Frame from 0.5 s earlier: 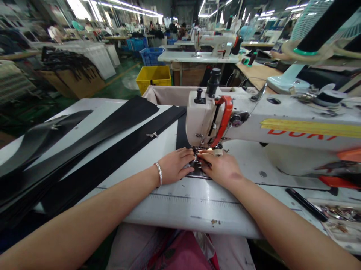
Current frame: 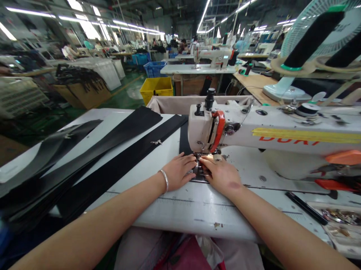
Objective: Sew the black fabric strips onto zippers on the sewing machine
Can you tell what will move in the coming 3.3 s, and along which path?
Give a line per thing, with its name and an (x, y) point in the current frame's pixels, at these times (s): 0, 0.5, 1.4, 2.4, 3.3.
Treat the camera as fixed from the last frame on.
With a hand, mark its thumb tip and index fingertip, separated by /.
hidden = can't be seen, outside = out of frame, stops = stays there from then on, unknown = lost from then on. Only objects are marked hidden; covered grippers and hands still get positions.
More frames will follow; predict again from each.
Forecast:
black zipper strip with metal slider: (129, 159) (133, 163) (222, 210) (216, 219) (217, 210)
plain black fabric strip: hidden hidden (111, 139) (143, 218) (183, 211)
small metal thread snips: hidden (187, 224) hidden hidden (213, 190)
left hand: (197, 175)/(199, 165) (155, 171)/(153, 160) (111, 150)/(108, 147) (127, 222)/(154, 198) (187, 191)/(204, 181)
right hand: (206, 170)/(200, 160) (188, 213)/(178, 199) (232, 235)/(208, 214) (210, 200)/(205, 183) (208, 187)/(203, 176)

